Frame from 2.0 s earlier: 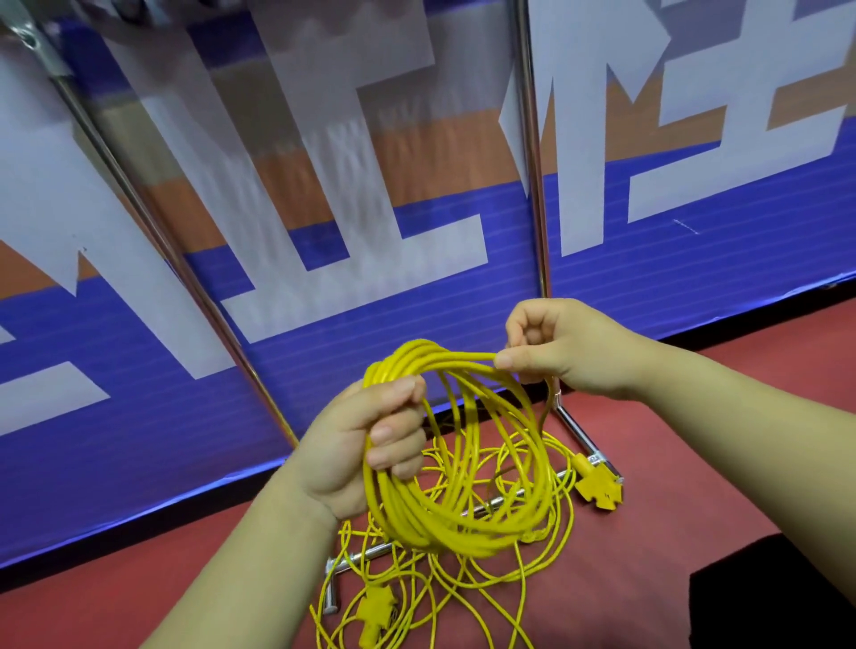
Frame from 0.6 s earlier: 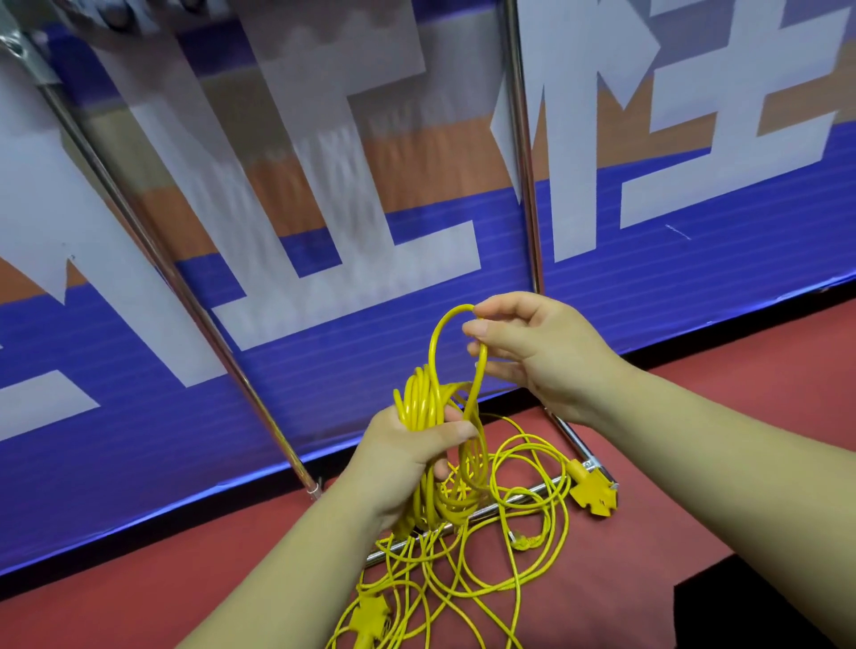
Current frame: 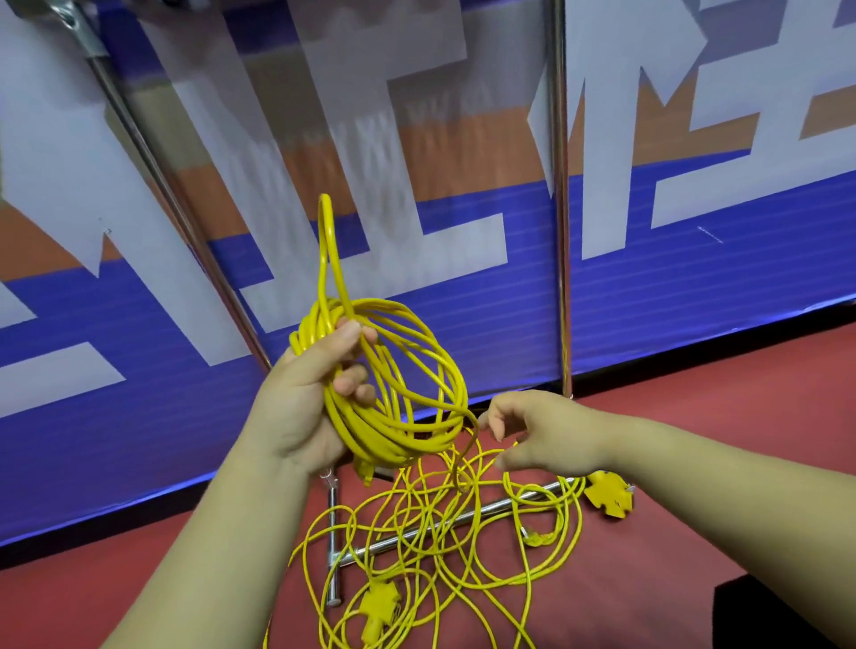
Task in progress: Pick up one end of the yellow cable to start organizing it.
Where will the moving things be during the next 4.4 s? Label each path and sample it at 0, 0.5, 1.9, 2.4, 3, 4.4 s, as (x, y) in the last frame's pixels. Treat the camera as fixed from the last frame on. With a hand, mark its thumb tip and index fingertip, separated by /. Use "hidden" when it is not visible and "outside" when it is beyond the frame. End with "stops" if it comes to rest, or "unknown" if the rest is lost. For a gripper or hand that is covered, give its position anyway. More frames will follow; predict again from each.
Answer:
yellow power cable: (379, 418) (312, 446) (474, 473) (484, 515) (363, 438) (390, 418)
left hand: (360, 327)/(372, 334) (300, 358)/(300, 368) (492, 401)/(500, 413) (508, 432)/(478, 438) (378, 374)/(367, 386) (369, 331)/(375, 341)
right hand: (493, 467)/(502, 439) (466, 387)/(467, 380) (490, 382)/(509, 359) (527, 392)/(550, 366) (506, 359)/(518, 357) (484, 477)/(494, 444)

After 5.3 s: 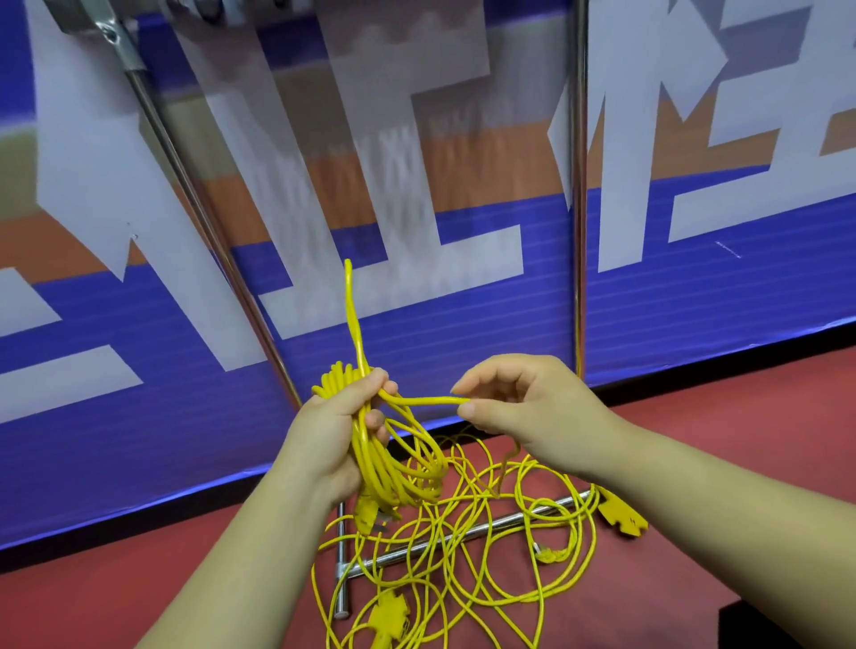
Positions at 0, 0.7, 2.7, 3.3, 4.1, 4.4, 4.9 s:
yellow power cable: (384, 455) (398, 435) (478, 501) (488, 510) (410, 445) (454, 471) (505, 468)
left hand: (383, 370)/(393, 382) (364, 347)/(365, 357) unknown
right hand: (460, 410)/(455, 396) (541, 481)/(533, 479) (547, 352)/(554, 345) (523, 364)/(532, 361) (537, 394)/(547, 382) (510, 351)/(526, 336) (526, 322)/(540, 307)

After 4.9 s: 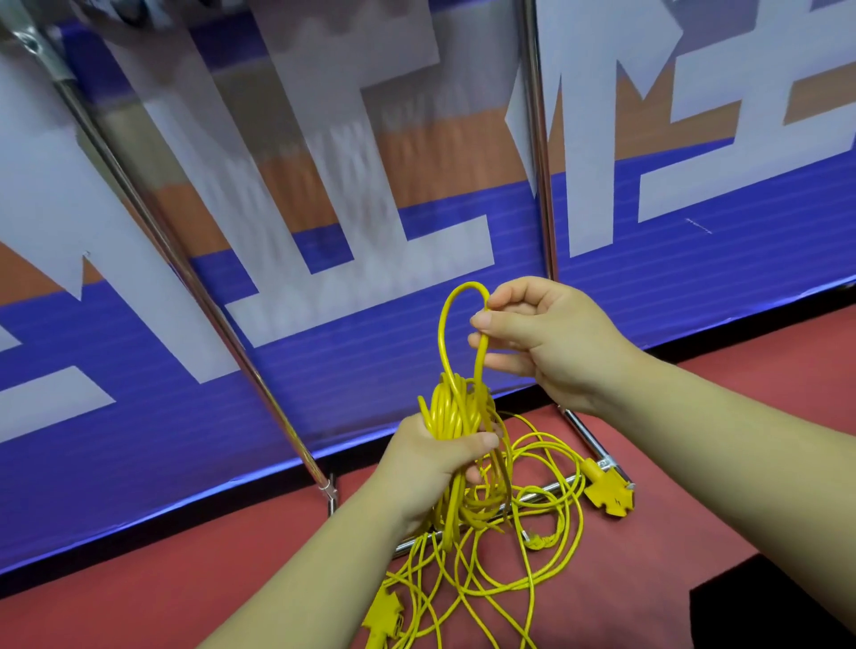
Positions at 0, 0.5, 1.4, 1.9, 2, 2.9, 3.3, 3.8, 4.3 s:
yellow power cable: (464, 468) (411, 436) (310, 454) (319, 458) (330, 457) (387, 447) (418, 471) (446, 494) (395, 497)
left hand: (497, 434)/(493, 433) (432, 367)/(436, 378) (273, 368)/(289, 370) (310, 382)/(323, 376) (322, 384)/(336, 379) (359, 360)/(405, 378) (441, 425)/(445, 402) (482, 463)/(481, 447) (402, 408)/(377, 405)
right hand: (476, 319)/(490, 303) (500, 436)/(510, 408) (498, 410)/(491, 410) (469, 460)/(447, 465) (474, 456)/(441, 459) (495, 433)/(469, 433) (470, 417)/(461, 406) (475, 418)/(474, 399) (485, 423)/(498, 414)

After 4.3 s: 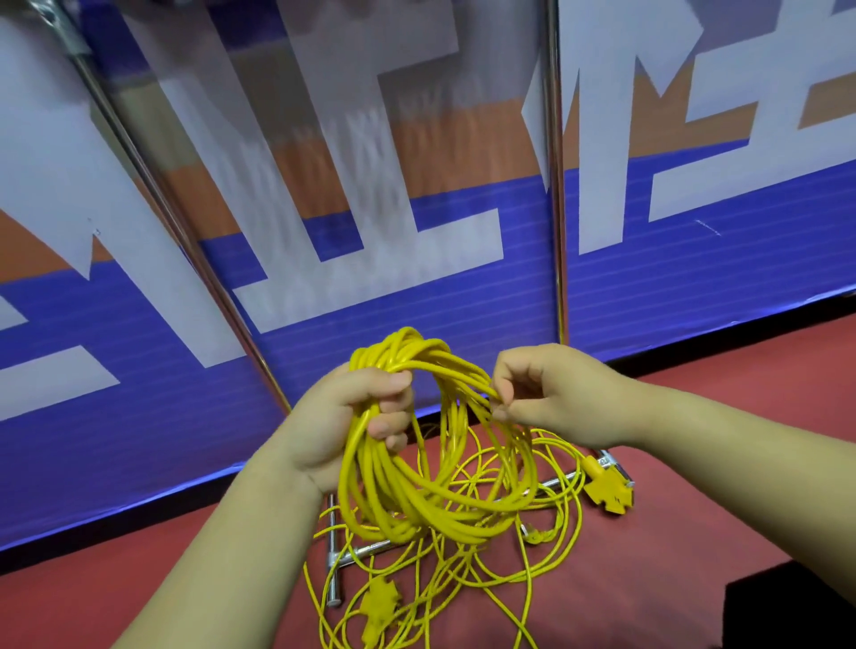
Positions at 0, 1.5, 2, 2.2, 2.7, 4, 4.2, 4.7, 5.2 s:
yellow power cable: (408, 482) (458, 443) (369, 413) (347, 422) (325, 441) (463, 490) (449, 483) (381, 445) (439, 477)
left hand: (420, 393)/(393, 390) (488, 398)/(482, 397) (349, 329)/(358, 335) (313, 335)/(319, 343) (297, 355)/(308, 359) (497, 431)/(495, 431) (481, 416)/(459, 427) (402, 399)/(392, 391) (477, 439)/(475, 415)
right hand: (497, 413)/(511, 404) (524, 309)/(531, 308) (457, 489)/(465, 470) (434, 462)/(444, 448) (481, 394)/(475, 390) (485, 395)/(509, 373) (497, 407)/(525, 381) (513, 395)/(517, 384) (488, 342)/(487, 326)

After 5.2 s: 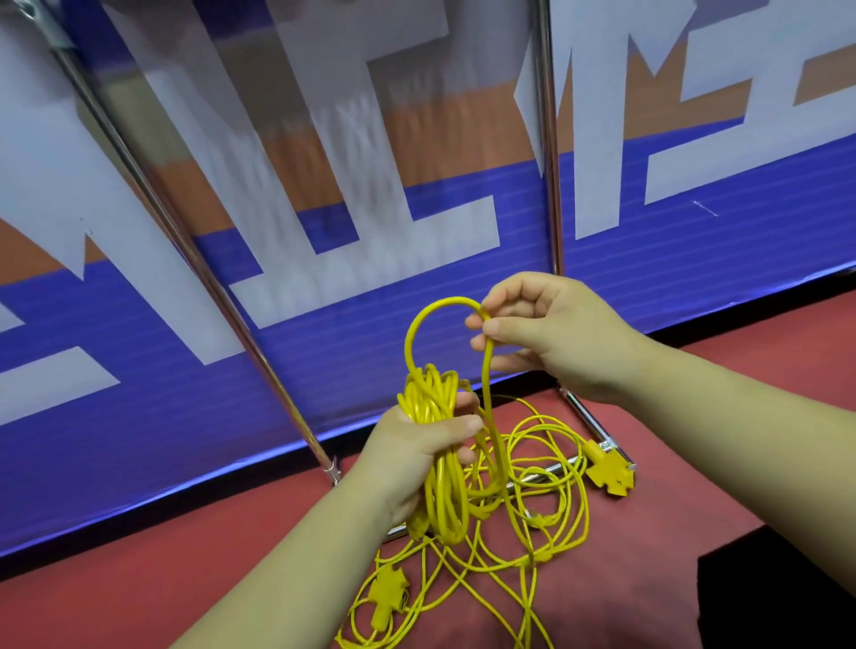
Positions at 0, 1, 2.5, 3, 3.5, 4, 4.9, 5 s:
yellow power cable: (441, 462) (383, 399) (362, 441) (447, 457) (485, 479) (390, 420) (499, 482) (508, 479)
left hand: (478, 424)/(476, 400) (347, 314)/(362, 324) (357, 372)/(356, 382) (468, 397)/(467, 410) (522, 422)/(521, 418) (363, 344)/(353, 345) (540, 453)/(539, 443) (545, 449)/(541, 443)
right hand: (486, 326)/(485, 310) (495, 463)/(503, 445) (492, 449)/(458, 451) (485, 391)/(491, 372) (506, 367)/(525, 346) (532, 376)/(548, 362) (490, 297)/(490, 283) (503, 294)/(500, 281)

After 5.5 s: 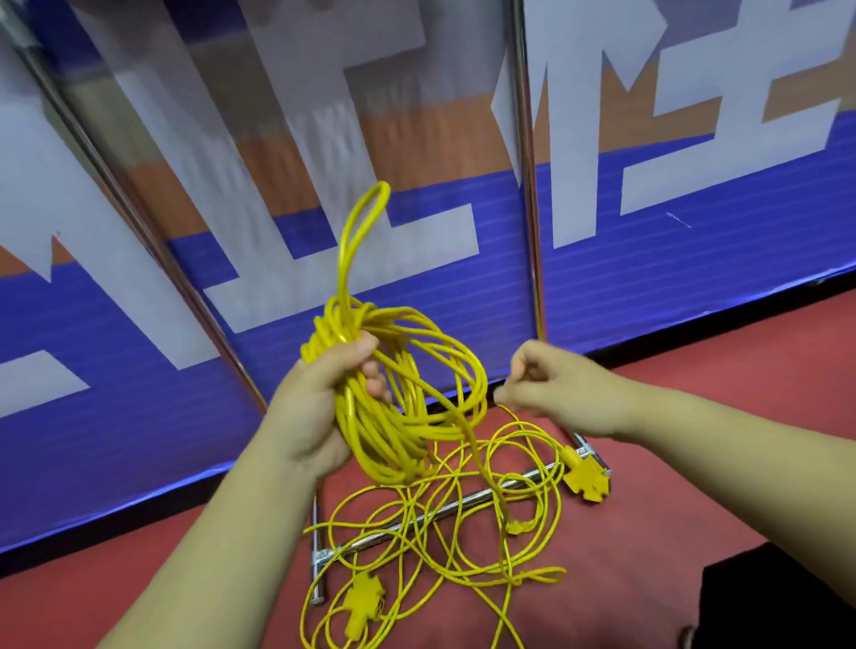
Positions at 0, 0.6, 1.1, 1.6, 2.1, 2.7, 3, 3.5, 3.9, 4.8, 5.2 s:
yellow power cable: (385, 418) (278, 430) (291, 438) (341, 453) (453, 479) (469, 496) (387, 437) (319, 440) (385, 467) (380, 428) (342, 426)
left hand: (378, 341)/(374, 343) (250, 348)/(258, 355) (278, 368)/(281, 375) (349, 388)/(356, 390) (457, 398)/(475, 415) (500, 440)/(495, 438) (349, 359)/(348, 348) (322, 388)/(325, 392) (415, 427)/(416, 417) (388, 369)/(395, 376) (338, 355)/(344, 362)
right hand: (486, 394)/(514, 385) (410, 436)/(419, 426) (479, 468)/(466, 463) (446, 447)/(413, 443) (467, 360)/(470, 339) (482, 359)/(493, 344) (493, 357)/(509, 346) (470, 421)/(472, 409) (429, 399)/(436, 381) (461, 438)/(472, 418) (422, 454)/(426, 438)

